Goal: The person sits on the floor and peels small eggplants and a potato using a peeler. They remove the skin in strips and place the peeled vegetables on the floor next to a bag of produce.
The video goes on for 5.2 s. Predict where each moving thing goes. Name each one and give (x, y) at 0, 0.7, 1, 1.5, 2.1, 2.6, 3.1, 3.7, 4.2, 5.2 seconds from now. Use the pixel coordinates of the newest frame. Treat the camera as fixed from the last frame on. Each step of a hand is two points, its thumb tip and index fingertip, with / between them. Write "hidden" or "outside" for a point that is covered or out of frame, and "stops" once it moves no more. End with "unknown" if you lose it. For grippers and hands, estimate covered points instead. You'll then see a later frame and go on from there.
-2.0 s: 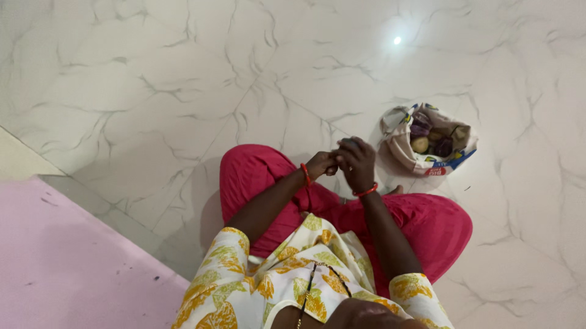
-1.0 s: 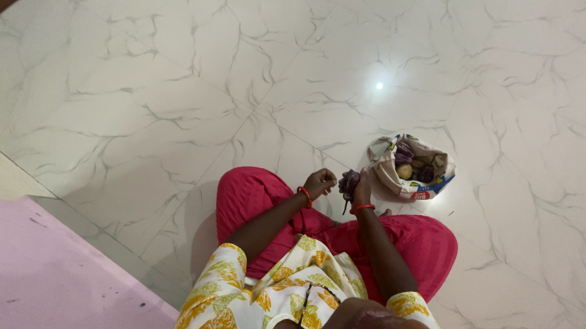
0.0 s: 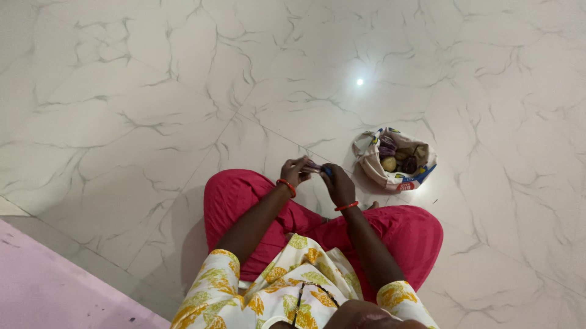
small slender purple eggplant: (310, 167) (312, 162) (315, 162) (326, 173) (320, 171) (316, 171) (317, 165) (311, 170) (306, 181) (322, 174)
small blue scrubbing pad: (327, 171) (325, 179) (336, 177) (340, 168) (325, 162) (320, 165) (320, 179) (328, 169) (313, 170) (315, 176)
left hand: (306, 156)/(310, 164) (308, 160)/(308, 148) (307, 159)/(305, 152) (322, 182)/(320, 169) (315, 170)/(319, 165) (310, 164)/(315, 169) (318, 171)/(314, 153) (313, 164)/(308, 166) (309, 166)/(320, 175) (322, 181)/(318, 164)
right hand: (323, 173)/(325, 167) (322, 173)/(318, 177) (328, 166)/(328, 178) (338, 161)/(336, 164) (324, 165)/(329, 152) (311, 174)/(319, 155) (327, 163)/(322, 169) (327, 170)/(330, 162) (305, 184)/(307, 164) (312, 183)/(315, 181)

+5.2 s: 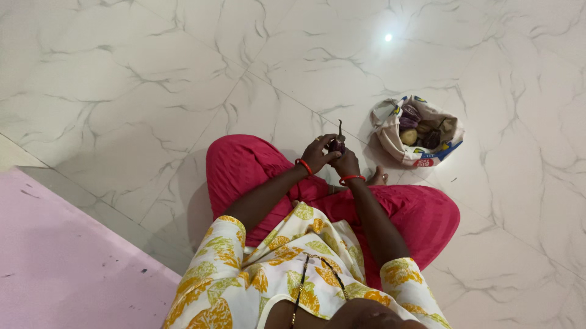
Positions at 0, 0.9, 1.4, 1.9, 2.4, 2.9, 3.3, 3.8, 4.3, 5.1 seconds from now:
small slender purple eggplant: (338, 145) (321, 99) (333, 106) stops
plump dark purple eggplant: (431, 140) (431, 140) hidden hidden hidden (378, 153) (322, 156) (322, 152) (315, 153) (316, 147)
small blue scrubbing pad: (331, 148) (357, 134) (459, 107) (433, 131) (409, 153) (387, 173) (348, 165) (338, 138) (328, 148) (366, 136)
left hand: (339, 155)/(336, 136) (332, 103)/(317, 99) (321, 169)/(311, 163) (343, 141)/(338, 140) (317, 159)/(315, 151) (337, 160)/(339, 154) (327, 140)/(332, 137) (323, 138)/(328, 145) (317, 139)/(323, 148) (319, 137)/(324, 140)
right hand: (327, 156)/(331, 154) (348, 131)/(357, 129) (450, 105)/(460, 101) (455, 125)/(457, 126) (432, 148)/(434, 147) (375, 166)/(368, 157) (343, 154)/(339, 146) (341, 143)/(336, 128) (332, 152)/(325, 139) (361, 131)/(366, 128)

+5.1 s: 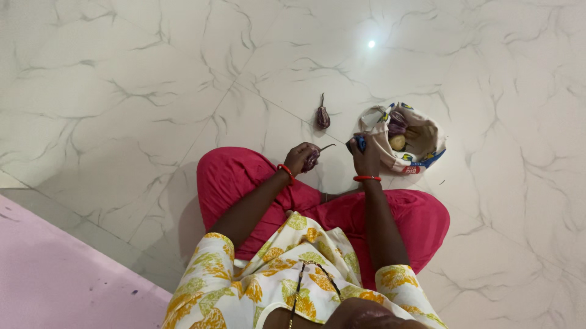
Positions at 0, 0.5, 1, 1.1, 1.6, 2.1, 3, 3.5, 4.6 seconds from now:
plump dark purple eggplant: (310, 157) (321, 156) (321, 155) (319, 158) (332, 161) (340, 159) (321, 154) hidden (338, 156)
small blue scrubbing pad: (358, 143) (338, 145) (333, 152) (326, 158) (341, 155) (348, 157) (326, 146) hidden (341, 166)
left hand: (312, 147)/(317, 150) (320, 154)/(322, 143) (321, 155)/(323, 143) (316, 151)/(322, 143) (312, 148)/(315, 141) (324, 164)/(328, 170) (320, 160)/(321, 165) (322, 167)/(324, 173) (328, 164)/(322, 162)
right hand: (353, 139)/(358, 136) (339, 147)/(337, 136) (327, 157)/(329, 140) (315, 167)/(327, 141) (334, 155)/(329, 152) (353, 142)/(343, 154) (314, 165)/(316, 154) (325, 155)/(327, 154) (350, 141)/(335, 148)

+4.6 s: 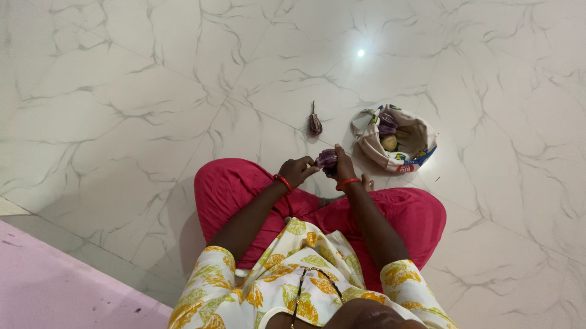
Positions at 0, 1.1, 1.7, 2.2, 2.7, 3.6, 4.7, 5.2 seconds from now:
plump dark purple eggplant: (327, 161) hidden hidden (331, 161) (328, 157) hidden (323, 163) (303, 157)
small blue scrubbing pad: (331, 170) (316, 147) (325, 159) (333, 152) (341, 149) hidden (338, 156) (312, 162)
left hand: (318, 169)/(312, 168) (310, 162)/(312, 169) (318, 168)/(319, 179) (318, 170)/(321, 181) (318, 170)/(314, 168) (316, 170)/(318, 176) (320, 172)/(318, 156) (303, 155)/(300, 152)
right hand: (338, 145)/(324, 153) (309, 166)/(306, 156) (320, 155)/(322, 153) (340, 143)/(326, 148) (342, 142)/(328, 142) (314, 160)/(317, 158) (333, 146)/(325, 151) (311, 165)/(314, 146)

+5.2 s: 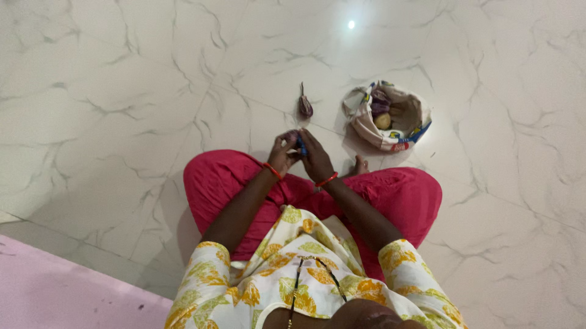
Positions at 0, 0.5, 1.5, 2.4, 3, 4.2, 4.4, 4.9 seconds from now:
plump dark purple eggplant: (292, 141) (297, 145) (298, 153) (309, 155) (298, 143) (298, 145) (302, 148) (292, 137)
small blue scrubbing pad: (301, 146) (308, 143) (303, 155) (323, 143) (313, 150) (321, 153) (328, 147) (343, 136)
left hand: (292, 139)/(289, 136) (292, 139)/(295, 133) (296, 143)/(300, 140) (303, 145)/(313, 137) (294, 139)/(296, 130) (303, 156)/(297, 140) (307, 155)/(291, 144) (298, 141)/(291, 136)
right hand: (300, 150)/(302, 130) (305, 145)/(304, 129) (303, 153)/(299, 137) (315, 138)/(307, 143) (313, 142)/(306, 141) (313, 151)/(308, 138) (318, 145)/(315, 140) (344, 123)/(337, 122)

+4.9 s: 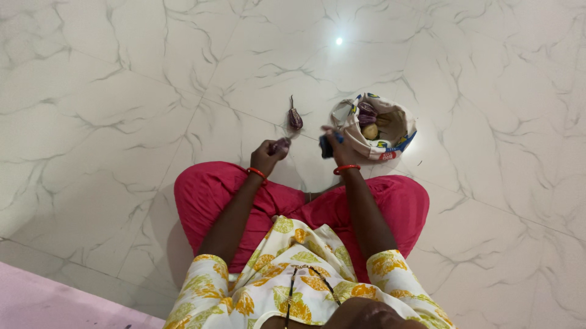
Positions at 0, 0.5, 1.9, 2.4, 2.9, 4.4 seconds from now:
plump dark purple eggplant: (280, 146) (287, 164) (309, 151) hidden hidden hidden
small blue scrubbing pad: (330, 143) (293, 155) (324, 142) (298, 138) (305, 154) (291, 161)
left hand: (286, 150)/(279, 146) (286, 148)/(295, 162) (296, 162)/(296, 158) (293, 154)/(294, 162) (293, 160)/(291, 158) (283, 153)/(287, 162)
right hand: (330, 132)/(323, 130) (285, 161)/(290, 140) (319, 132)/(312, 137) (292, 150)/(291, 137) (297, 147)/(298, 141) (285, 159)/(282, 145)

